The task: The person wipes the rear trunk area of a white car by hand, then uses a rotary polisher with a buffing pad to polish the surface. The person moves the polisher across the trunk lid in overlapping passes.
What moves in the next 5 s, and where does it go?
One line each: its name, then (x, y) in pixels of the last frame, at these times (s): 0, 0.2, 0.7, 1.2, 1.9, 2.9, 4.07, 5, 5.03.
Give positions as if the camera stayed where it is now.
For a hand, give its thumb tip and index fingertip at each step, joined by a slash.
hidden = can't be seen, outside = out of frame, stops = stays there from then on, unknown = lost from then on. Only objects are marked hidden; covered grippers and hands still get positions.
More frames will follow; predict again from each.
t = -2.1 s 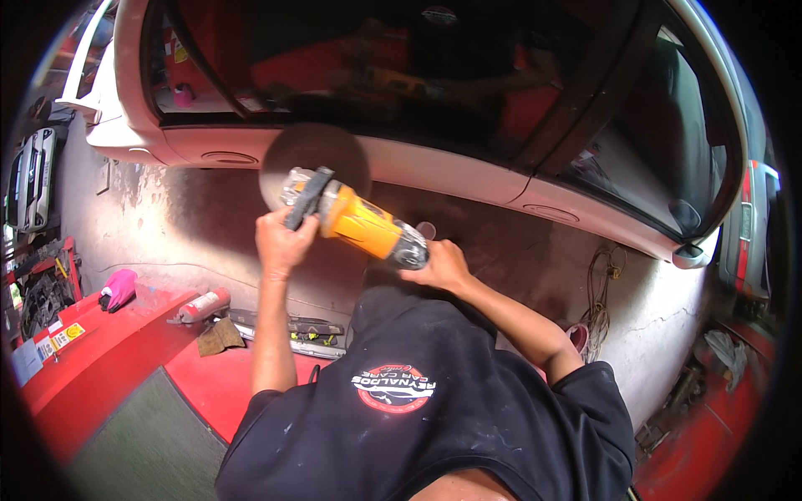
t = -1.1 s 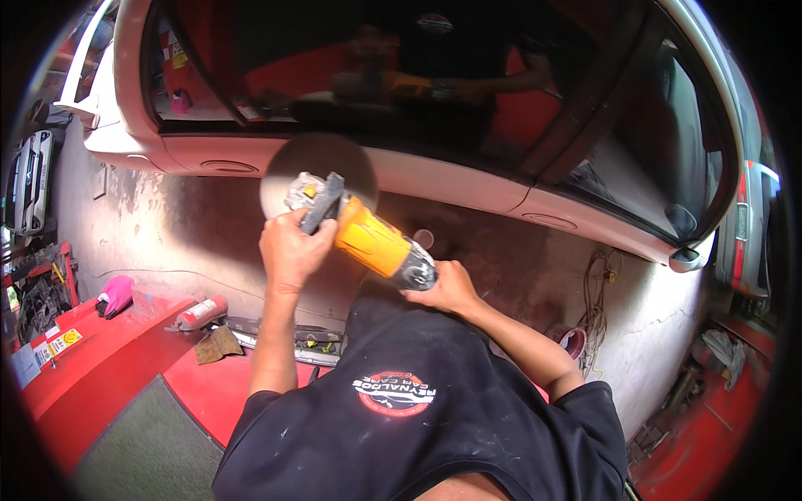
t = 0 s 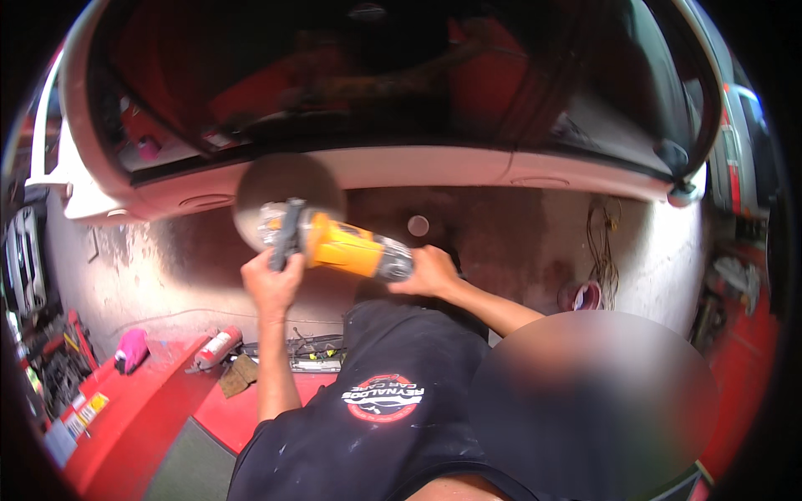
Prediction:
yellow rotary polisher with buffing pad: (313, 235) (278, 240) (414, 234) (373, 239) (377, 226) (424, 247) (402, 242) stops
left hand: (291, 252)/(286, 255) (258, 261)/(254, 262) (417, 256)/(404, 249) (374, 261)/(360, 256) (398, 282)/(386, 276) (437, 314)/(402, 300) (389, 296)/(363, 289) (404, 307)/(371, 288) (408, 305)/(372, 293)
right hand: (394, 286)/(408, 268) (357, 287)/(368, 266) (439, 298)/(447, 283) (401, 300)/(411, 284) (375, 289)/(385, 269) (440, 322)/(451, 303) (437, 313)/(447, 299) (427, 313)/(435, 297) (428, 313)/(436, 298)

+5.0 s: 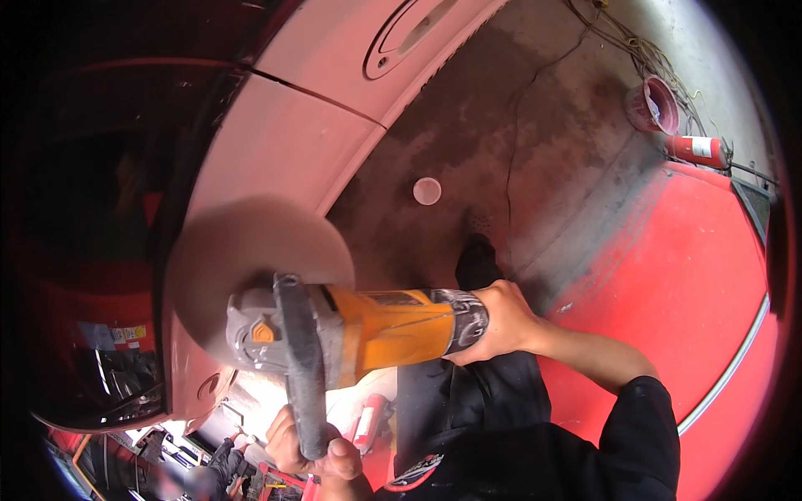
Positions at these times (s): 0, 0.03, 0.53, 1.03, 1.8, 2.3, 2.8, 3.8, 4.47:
yellow rotary polisher with buffing pad: (323, 326) (329, 323) (357, 238) (308, 336) (363, 251) (362, 233) (278, 352) (335, 248) (320, 244)
left hand: (340, 447)/(308, 427) (341, 444)/(314, 430) (419, 370)/(359, 379) (319, 446)/(294, 431) (430, 389)/(368, 398) (432, 379)/(356, 380) (286, 435)/(259, 418) (402, 344)/(356, 365) (379, 334)/(339, 352)
right hand: (453, 352)/(457, 313) (456, 350)/(460, 311) (498, 306)/(493, 259) (423, 360)/(426, 322) (509, 308)/(501, 266) (507, 301)/(496, 258) (372, 371)/(372, 334) (410, 310)/(404, 274) (392, 306)/(389, 272)

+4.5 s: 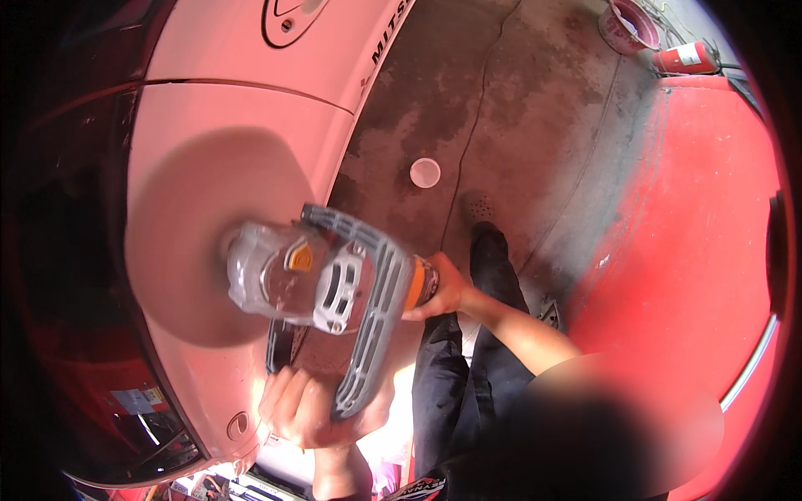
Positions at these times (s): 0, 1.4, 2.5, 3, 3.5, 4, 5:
yellow rotary polisher with buffing pad: (294, 267) (313, 268) (302, 291) (281, 267) (279, 251) (325, 219) (277, 230)
left hand: (374, 362)/(330, 392) (399, 314)/(373, 335) (374, 317)/(354, 348) (366, 353)/(312, 358) (336, 338)/(274, 343) (414, 244)/(389, 259) (388, 295)/(350, 307)
right hand: (403, 318)/(392, 280) (385, 316)/(377, 295) (371, 273)/(370, 294) (382, 242)/(376, 257) (380, 236)/(371, 254) (397, 230)/(379, 253) (377, 229)/(366, 261)

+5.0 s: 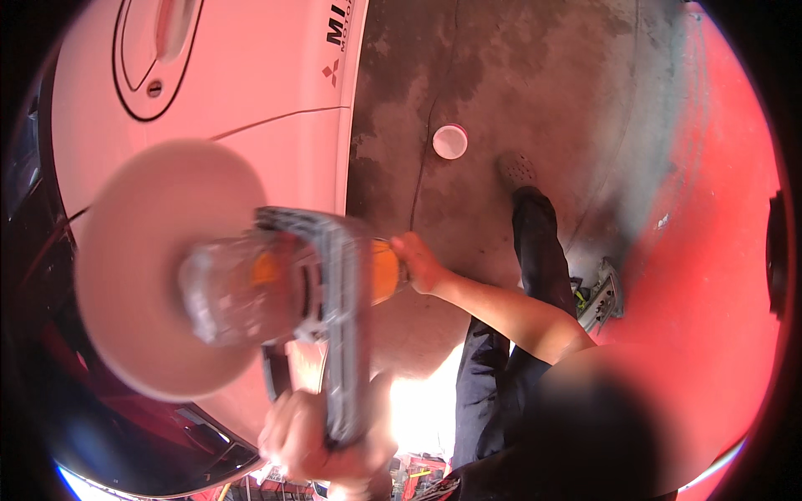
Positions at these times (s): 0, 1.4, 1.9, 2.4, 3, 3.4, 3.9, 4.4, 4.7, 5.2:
yellow rotary polisher with buffing pad: (263, 283) (345, 365) (361, 292) (360, 275) (344, 386) (348, 336) (377, 166) (345, 359) (345, 394) (357, 391)
left hand: (374, 368)/(329, 389) (398, 406)/(379, 421) (416, 364)/(398, 382) (411, 379)/(386, 393) (373, 431)/(371, 441) (370, 410)/(363, 426) (380, 440)/(344, 421) (357, 447)/(350, 461) (353, 454)/(352, 463) (373, 434)/(370, 443)
right hand: (389, 238)/(388, 268) (408, 315)/(402, 311) (449, 250)/(434, 253) (468, 229)/(444, 244) (411, 344)/(413, 320) (462, 271)/(447, 260) (531, 156)/(495, 154) (446, 328)/(443, 303) (427, 360)/(425, 334) (417, 355)/(419, 328)

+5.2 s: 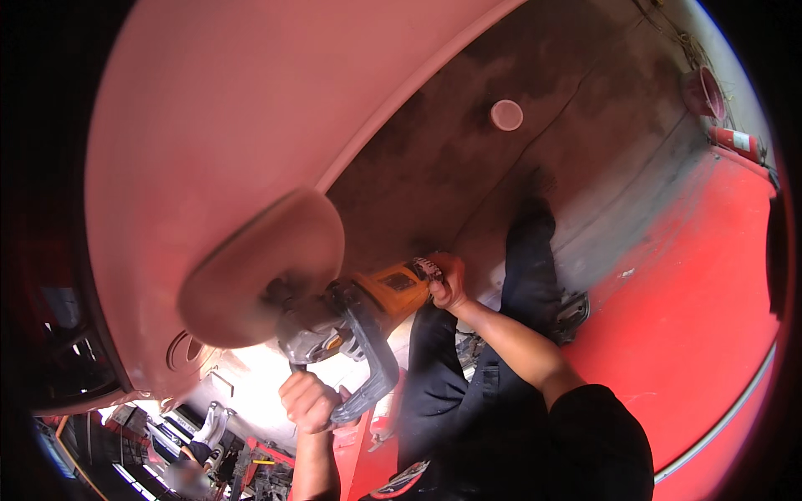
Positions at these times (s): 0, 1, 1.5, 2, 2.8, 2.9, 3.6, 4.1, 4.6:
yellow rotary polisher with buffing pad: (323, 313) (433, 200) (303, 320) (346, 277) (473, 142) (453, 160) (327, 312) (482, 149) (461, 160)
left hand: (339, 385)/(328, 400) (493, 302)/(464, 311) (339, 390)/(334, 411) (401, 346)/(381, 364) (548, 220)/(530, 221) (530, 238)/(512, 238) (366, 384)/(344, 402) (540, 292)/(508, 286) (615, 238)/(583, 251)
right hand: (428, 285)/(418, 262) (492, 201)/(455, 209) (401, 275)/(389, 255) (433, 232)/(413, 229) (476, 187)/(455, 200) (470, 192)/(449, 204) (417, 262)/(412, 249) (549, 186)/(536, 179) (551, 152)/(530, 150)

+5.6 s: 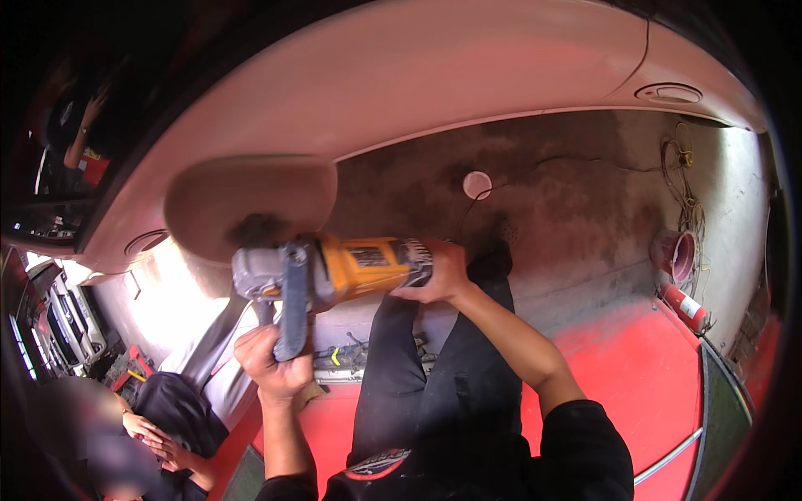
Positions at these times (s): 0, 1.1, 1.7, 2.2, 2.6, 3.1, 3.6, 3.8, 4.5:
yellow rotary polisher with buffing pad: (307, 263) (218, 297) (521, 216) (305, 264) (220, 296) (388, 252) (561, 168) (507, 175) (269, 286)
left hand: (298, 333)/(289, 341) (168, 336)/(186, 342) (580, 267)/(527, 282) (288, 314)/(281, 311) (187, 329)/(198, 332) (417, 326)/(377, 336) (666, 274)/(642, 280) (619, 288)/(584, 297) (256, 333)/(248, 351)
right hand: (394, 293)/(408, 249) (353, 365)/(389, 317) (601, 315)/(607, 268) (458, 337)/(487, 289) (329, 353)/(371, 310) (475, 333)/(489, 282) (568, 303)/(564, 263) (535, 308)/(536, 266) (375, 321)/(377, 291)

